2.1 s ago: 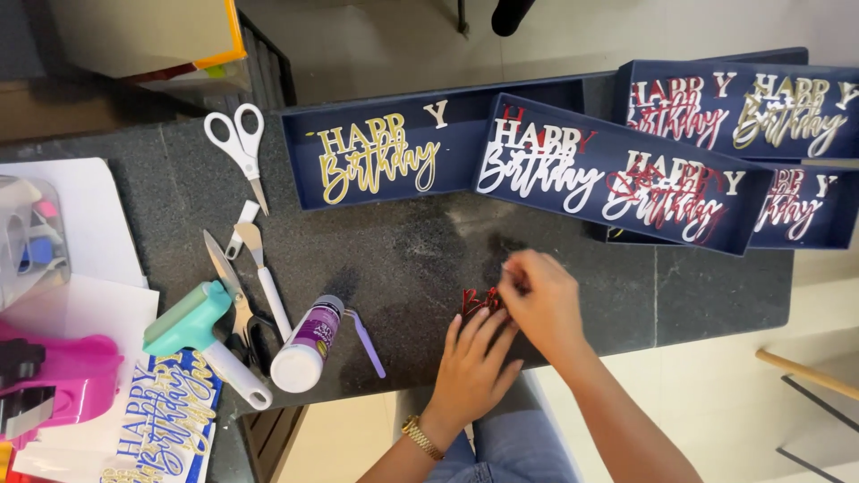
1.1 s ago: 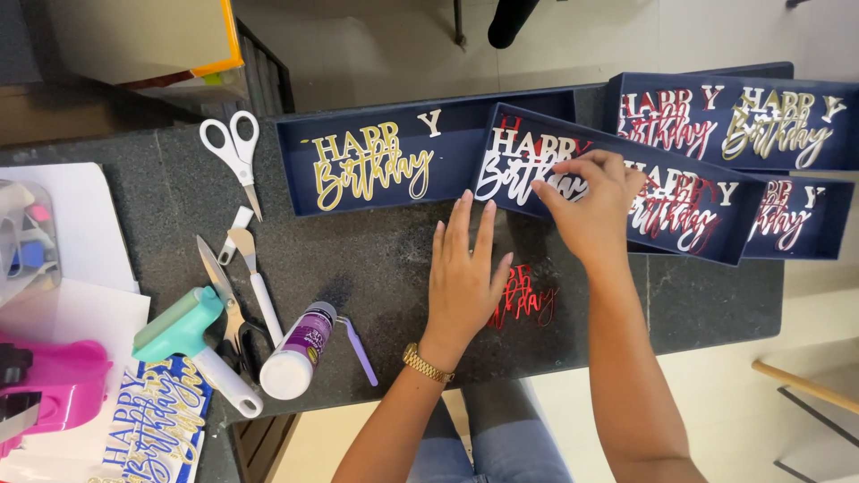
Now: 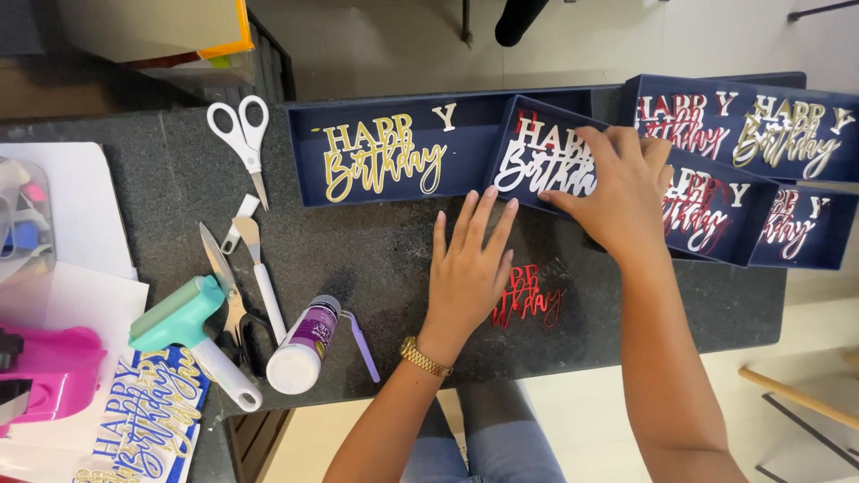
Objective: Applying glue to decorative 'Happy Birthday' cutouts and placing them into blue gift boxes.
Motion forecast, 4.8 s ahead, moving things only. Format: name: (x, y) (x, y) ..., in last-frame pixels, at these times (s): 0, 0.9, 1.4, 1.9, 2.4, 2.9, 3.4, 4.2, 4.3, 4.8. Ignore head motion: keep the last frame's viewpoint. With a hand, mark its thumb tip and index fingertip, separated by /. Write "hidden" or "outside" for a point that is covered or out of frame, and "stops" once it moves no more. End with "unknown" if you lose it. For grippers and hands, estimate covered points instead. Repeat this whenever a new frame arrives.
red Birthday cutout: (526, 301) (526, 301) (526, 301) (526, 301) (526, 301) (526, 301) (503, 310) (515, 315) stops
white Happy Birthday cutout: (550, 161) (489, 282) (454, 312) (456, 340) (422, 324) (420, 276) (421, 292) (429, 264) (428, 265) (417, 265)
white letter Y: (469, 263) (469, 263) (469, 263) (469, 263) (469, 263) (469, 263) (469, 263) (511, 256) (508, 257) (505, 253)
left hand: (506, 250)/(517, 203) (456, 295)/(451, 275) (406, 336)/(400, 309) (424, 357)/(415, 332) (402, 344)/(376, 303) (384, 296)/(354, 256) (383, 308)/(367, 259) (405, 286)/(382, 246) (407, 287)/(385, 249) (447, 318)/(425, 292)
right hand: (554, 194)/(580, 141) (522, 306)/(557, 231) (513, 325)/(514, 343) (565, 165)/(578, 144) (550, 152)/(555, 144) (532, 262)/(534, 247) (500, 322)/(506, 281) (517, 270)/(512, 259) (517, 269)/(512, 263) (444, 452)/(447, 444)

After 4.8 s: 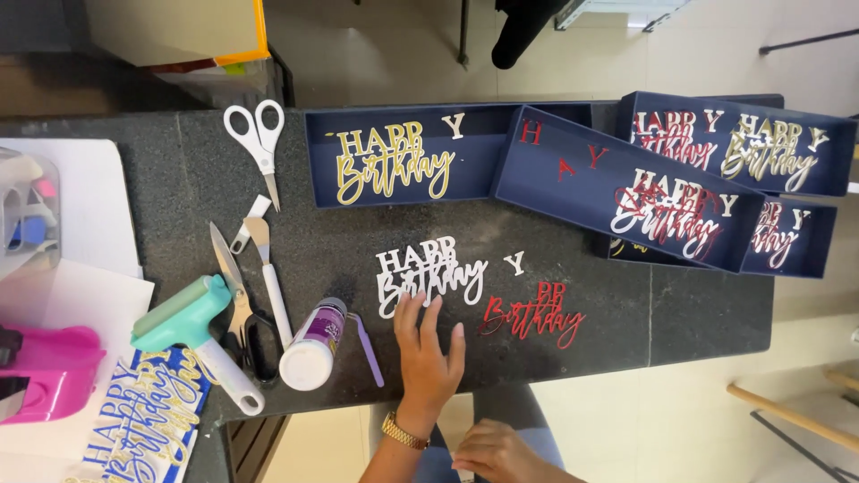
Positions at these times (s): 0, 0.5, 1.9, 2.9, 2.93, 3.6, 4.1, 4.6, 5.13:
red letter H with white back: (530, 133) (530, 133) (529, 134) outside outside outside outside outside (312, 337)
purple and white glue bottle: (314, 345) (314, 345) (314, 345) (314, 345) (314, 345) (314, 345) (314, 345) (314, 345) (327, 326)
left hand: (458, 325)/(437, 298) (449, 317)/(445, 286) (457, 336)/(465, 308) (332, 472)/(364, 430) outside/(360, 442) outside unknown
right hand: (451, 463)/(453, 455) (483, 405)/(475, 406) (527, 129)/(539, 135) outside outside outside outside (357, 445)/(369, 438) (298, 345)/(309, 312)

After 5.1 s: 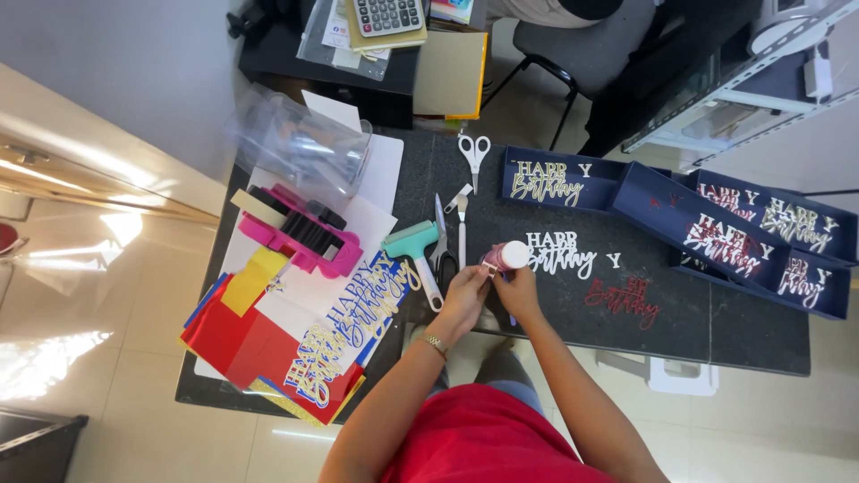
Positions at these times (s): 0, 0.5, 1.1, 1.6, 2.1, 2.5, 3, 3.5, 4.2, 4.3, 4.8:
red letter H with white back: (489, 268) (484, 267) (574, 257) (686, 259) (757, 262) (827, 284) (820, 299) (858, 319) outside stops
purple and white glue bottle: (507, 256) (546, 241) (632, 277) (754, 277) (826, 282) outside outside outside outside outside outside
left hand: (487, 266)/(492, 268) (480, 266)/(481, 271) (576, 264)/(561, 247) (556, 317)/(554, 311) unknown
right hand: (486, 265)/(495, 248) (522, 246)/(525, 232) (646, 296)/(584, 259) (771, 293)/(696, 254) (845, 294)/(767, 259) outside/(854, 276) outside outside outside outside outside

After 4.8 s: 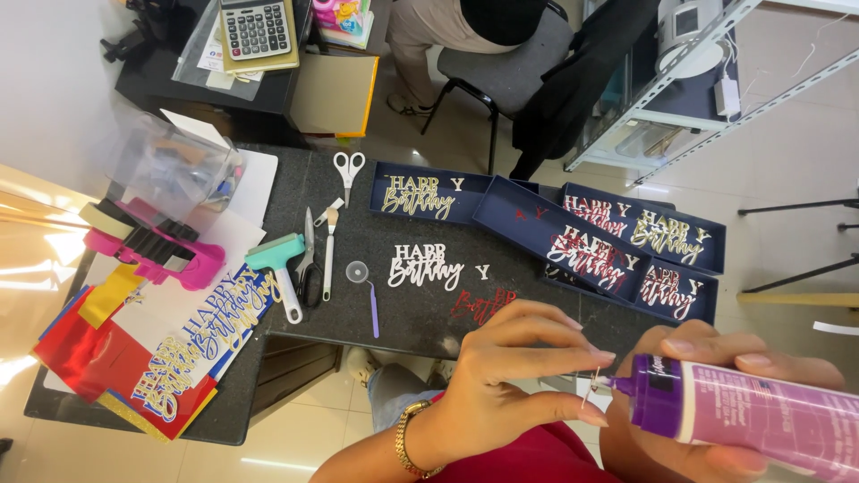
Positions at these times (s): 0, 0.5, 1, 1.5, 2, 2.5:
left hand: (598, 418)/(603, 360) (594, 419)/(599, 363) (595, 427)/(597, 371) (607, 433)/(606, 376) (610, 436)/(609, 379) (608, 437)/(607, 383)
right hand: (751, 462)/(763, 372) (743, 459)/(761, 368) (743, 468)/(762, 376) (765, 467)/(776, 381) (764, 458)/(786, 381) (766, 476)/(774, 384)

